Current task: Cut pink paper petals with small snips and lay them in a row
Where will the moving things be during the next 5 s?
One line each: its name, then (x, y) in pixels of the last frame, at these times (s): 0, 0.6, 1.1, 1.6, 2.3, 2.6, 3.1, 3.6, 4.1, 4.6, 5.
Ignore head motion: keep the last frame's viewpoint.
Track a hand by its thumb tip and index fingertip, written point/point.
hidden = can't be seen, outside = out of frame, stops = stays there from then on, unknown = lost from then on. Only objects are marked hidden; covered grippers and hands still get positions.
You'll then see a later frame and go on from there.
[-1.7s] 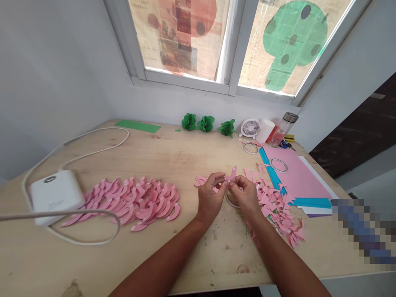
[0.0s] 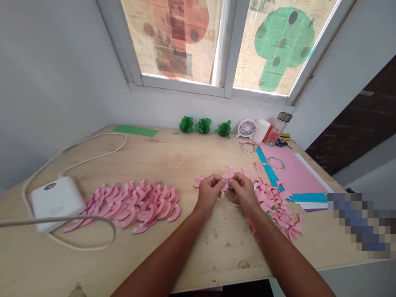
strand of pink paper petals: (229, 175) (236, 179) (225, 167) (223, 166) (208, 161) (214, 162) (225, 167) (230, 169) (232, 175) (216, 168) (210, 168)
thin ring-shaped tape roll: (233, 196) (233, 196) (233, 196) (233, 196) (233, 196) (233, 196) (233, 196) (233, 196) (233, 196) (236, 189) (233, 183)
small thread snips: hidden hidden (242, 194) (242, 194) (242, 194) (242, 194) (238, 189) (245, 184) (244, 184) (239, 186) (248, 180)
left hand: (227, 179)/(225, 184) (235, 188)/(234, 187) (227, 180)/(225, 178) (225, 178)/(222, 175) (211, 172)/(210, 169) (215, 174)/(215, 171) (224, 179)/(225, 177) (224, 183)/(227, 181) (228, 189)/(235, 184) (234, 189)/(228, 173) (226, 185)/(219, 170)
right hand: (228, 179)/(231, 185) (238, 177)/(239, 180) (268, 164)/(267, 166) (283, 162)/(281, 162) (272, 194)/(269, 194) (267, 196)/(264, 194) (237, 195)/(238, 191) (245, 188)/(246, 185) (244, 189)/(243, 188) (239, 193)/(239, 189) (249, 183)/(248, 180)

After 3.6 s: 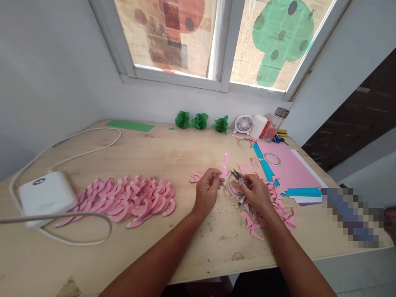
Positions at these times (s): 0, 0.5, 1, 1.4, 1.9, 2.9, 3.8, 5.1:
strand of pink paper petals: (225, 164) (228, 170) (212, 164) (206, 163) (207, 161) (224, 161) (224, 163) (224, 165)
thin ring-shaped tape roll: (236, 184) (236, 184) (232, 184) (229, 178) (231, 174) (236, 176) (231, 180) (233, 183)
small thread snips: (241, 179) (239, 179) (235, 181) (243, 175) (252, 173) stops
left hand: (220, 178)/(222, 176) (224, 184)/(231, 179) (229, 184)/(223, 168) (222, 180)/(215, 165) (221, 178)/(214, 163) (237, 193)/(234, 172) (231, 186)/(231, 173) (232, 187)/(233, 174)
right hand: (240, 183)/(242, 181) (239, 184)/(239, 183) (235, 188)/(234, 184) (245, 178)/(243, 175) (249, 177)/(246, 176) (243, 183)/(247, 186) (242, 180)/(240, 179) (244, 183)/(241, 181)

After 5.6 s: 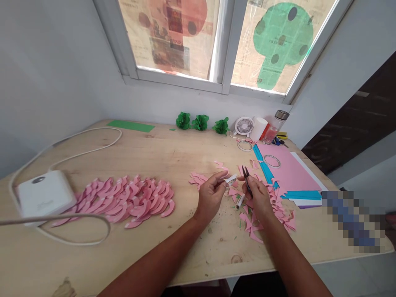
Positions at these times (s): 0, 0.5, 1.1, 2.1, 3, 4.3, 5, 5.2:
small thread snips: (247, 177) (237, 180) stops
right hand: (248, 178)/(239, 181) (237, 184)/(232, 185) (237, 184)/(232, 183) (238, 184)/(233, 188) (238, 186)/(232, 190) stops

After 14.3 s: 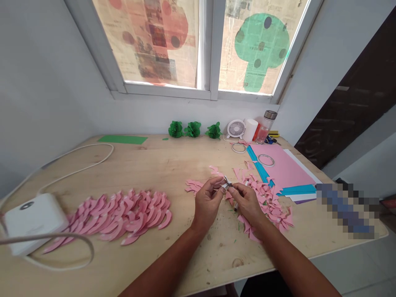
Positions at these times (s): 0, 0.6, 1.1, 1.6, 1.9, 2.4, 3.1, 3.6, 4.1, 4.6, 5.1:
small thread snips: (229, 183) (229, 183) (229, 183) (237, 183) (238, 184) (242, 185) (238, 182) (231, 184) stops
right hand: (229, 188)/(226, 193) (229, 189)/(226, 193) (229, 188)/(227, 191) (231, 188)/(231, 187) (231, 189)/(232, 191) (235, 189)/(237, 192) (233, 187)/(232, 184) (231, 189)/(228, 193) stops

